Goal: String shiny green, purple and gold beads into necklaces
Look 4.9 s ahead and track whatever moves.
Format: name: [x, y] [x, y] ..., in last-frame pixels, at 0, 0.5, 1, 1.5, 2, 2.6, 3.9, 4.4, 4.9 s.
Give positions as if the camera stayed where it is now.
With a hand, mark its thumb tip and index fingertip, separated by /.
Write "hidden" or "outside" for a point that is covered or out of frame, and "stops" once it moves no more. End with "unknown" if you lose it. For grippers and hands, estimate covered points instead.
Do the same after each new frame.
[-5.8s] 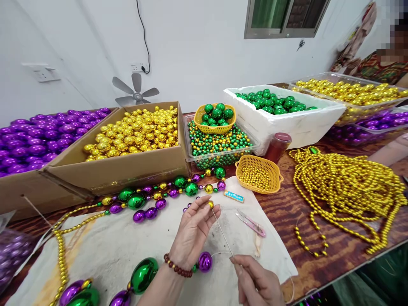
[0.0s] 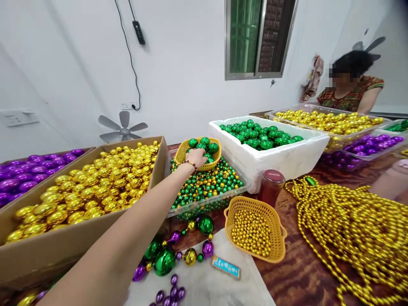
large round green bead: hidden hidden [190, 244] outside outside outside outside outside outside
left hand: [207, 157]/[205, 156] [217, 158]/[211, 152] [182, 228]/[193, 223] outside outside outside outside outside [190, 300]/outside

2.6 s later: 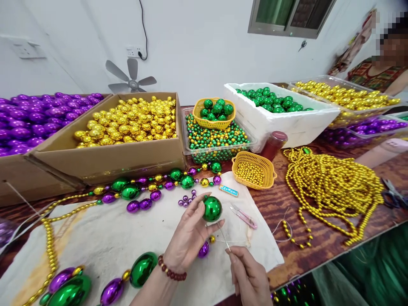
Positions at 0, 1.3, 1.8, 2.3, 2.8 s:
long beading needle: [224, 238] [220, 235] [222, 208] [221, 212] [217, 214]
large round green bead: [212, 208] [211, 214] [230, 226] [229, 228] [228, 233]
left hand: [204, 203]/[208, 194] [202, 210]/[208, 199] [222, 218]/[225, 206] [205, 197]/[206, 201] [207, 191]/[211, 188]
right hand: [233, 255]/[225, 254] [228, 247]/[222, 252] [237, 240]/[235, 246] [238, 240]/[236, 249] [241, 247]/[238, 258]

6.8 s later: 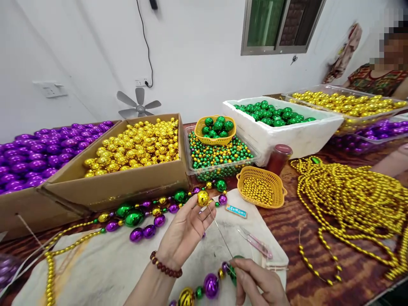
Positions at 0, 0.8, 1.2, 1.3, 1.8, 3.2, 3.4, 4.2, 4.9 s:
long beading needle: [224, 240] [223, 241] [227, 241] [231, 244] [229, 228] hidden [225, 226] [222, 230] [233, 224]
medium round gold bead: [203, 199] [205, 203] [218, 217] [224, 224] [236, 243] hidden [235, 248] [232, 251] [241, 252]
small green bead: hidden hidden hidden hidden hidden [215, 178] [210, 198] [210, 207] [236, 235]
left hand: [199, 198]/[202, 195] [201, 203]/[201, 196] [216, 222]/[216, 208] [222, 230]/[221, 215] [223, 232]/[224, 220] [214, 174]/[219, 173] [208, 197]/[213, 195] [210, 206]/[215, 205] [189, 220]/[193, 218]
right hand: [240, 269]/[227, 267] [239, 271]/[228, 272] [237, 262]/[228, 261] [238, 260]/[228, 257] [244, 258]/[238, 266] unknown

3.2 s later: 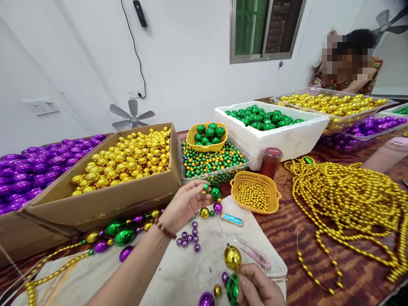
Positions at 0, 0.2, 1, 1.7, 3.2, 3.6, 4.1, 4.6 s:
long beading needle: hidden [218, 238] [215, 243] [227, 235] [219, 235] [215, 236] [209, 241] [210, 240]
medium round gold bead: hidden [229, 261] [226, 265] [236, 265] [231, 265] [229, 268] [225, 273] [226, 272]
small green bead: [206, 187] [201, 209] [201, 219] [231, 247] [224, 247] [221, 250] [215, 254] [217, 254]
medium purple bead: [150, 237] [150, 237] [150, 237] [150, 237] [195, 226] [193, 217] stops
left hand: [204, 183]/[210, 182] [198, 209]/[204, 206] [200, 219]/[206, 216] [180, 234]/[186, 232] [193, 219]/[198, 215] [190, 215]/[193, 208] [188, 208]/[193, 208] [189, 211]/[194, 207]

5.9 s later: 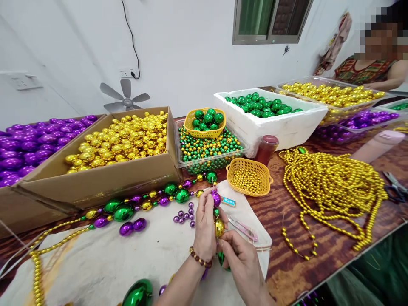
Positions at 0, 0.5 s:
unfinished necklace of large green, purple and gold beads: [138, 293] [166, 286]
large round green bead: [222, 258] [231, 244]
small green bead: [217, 212] [233, 216]
medium purple bead: [215, 200] [241, 207]
left hand: [212, 197]/[216, 190] [245, 201]/[250, 201]
right hand: [223, 240]/[221, 249] [247, 193]/[245, 194]

